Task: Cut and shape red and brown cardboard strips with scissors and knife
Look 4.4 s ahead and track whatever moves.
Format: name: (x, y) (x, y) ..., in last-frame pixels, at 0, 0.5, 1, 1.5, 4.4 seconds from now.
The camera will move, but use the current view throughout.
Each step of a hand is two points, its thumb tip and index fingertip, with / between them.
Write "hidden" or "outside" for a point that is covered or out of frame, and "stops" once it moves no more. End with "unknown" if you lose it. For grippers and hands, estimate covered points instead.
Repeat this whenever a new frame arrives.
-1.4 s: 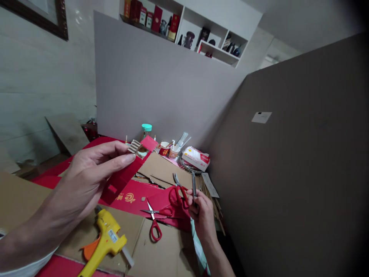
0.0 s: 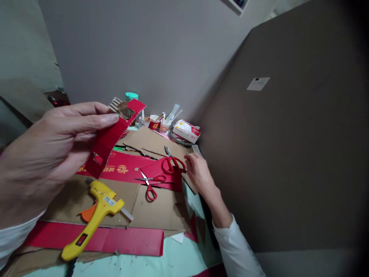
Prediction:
red cardboard strip with corrugated flap: (112, 136) (114, 138) (128, 149) (150, 161) (158, 169)
small red-handled scissors: (150, 185) (146, 181) (158, 179) (183, 173) (199, 181)
left hand: (119, 118)/(113, 112) (127, 122)/(119, 112) (143, 137)/(138, 127) (156, 151)/(150, 148) (165, 162)/(160, 157)
right hand: (179, 162)/(182, 158) (157, 191)/(152, 184) (162, 189)/(156, 184) (168, 195)/(165, 179) (174, 197)/(166, 194)

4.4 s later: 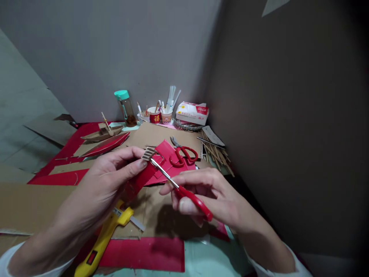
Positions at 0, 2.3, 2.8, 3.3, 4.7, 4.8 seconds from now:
small red-handled scissors: (182, 191) (170, 203) (171, 198) (186, 191) (180, 205) (180, 204)
right hand: (170, 207)/(163, 201) (173, 206)/(158, 190) (174, 213)/(164, 195) (177, 194)/(170, 178) (170, 226)/(154, 207) (168, 224)/(153, 207)

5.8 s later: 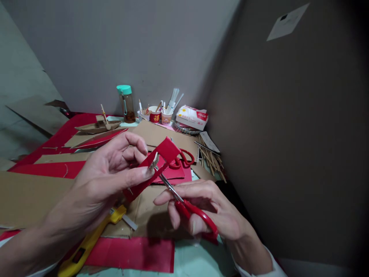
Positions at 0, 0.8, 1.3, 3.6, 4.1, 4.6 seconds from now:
red cardboard strip with corrugated flap: (150, 169) (154, 171) (153, 172) (152, 180) hidden hidden
small red-handled scissors: (184, 205) (188, 211) (183, 217) (180, 209) (185, 206) (181, 210)
left hand: (157, 168)/(145, 153) (161, 174)/(144, 155) (160, 176)/(142, 157) (156, 183)/(144, 162) unknown
right hand: (178, 235)/(154, 209) (182, 247)/(152, 208) (163, 258)/(148, 206) (170, 223)/(170, 218) (167, 233)/(163, 205) (167, 236)/(160, 208)

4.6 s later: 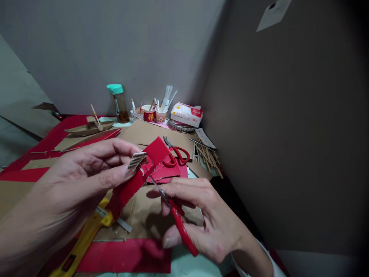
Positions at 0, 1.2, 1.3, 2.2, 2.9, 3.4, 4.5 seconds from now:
red cardboard strip with corrugated flap: hidden (144, 178) (144, 178) (144, 182) (140, 178) (137, 181) (126, 178)
small red-handled scissors: (172, 209) (174, 208) (173, 208) (171, 206) (171, 206) (171, 206) (172, 197)
right hand: (157, 237)/(151, 208) (156, 233)/(156, 217) (157, 230)/(155, 215) (157, 224)/(158, 211) (154, 225)/(154, 213) (157, 225)/(152, 210) (155, 206)/(153, 188)

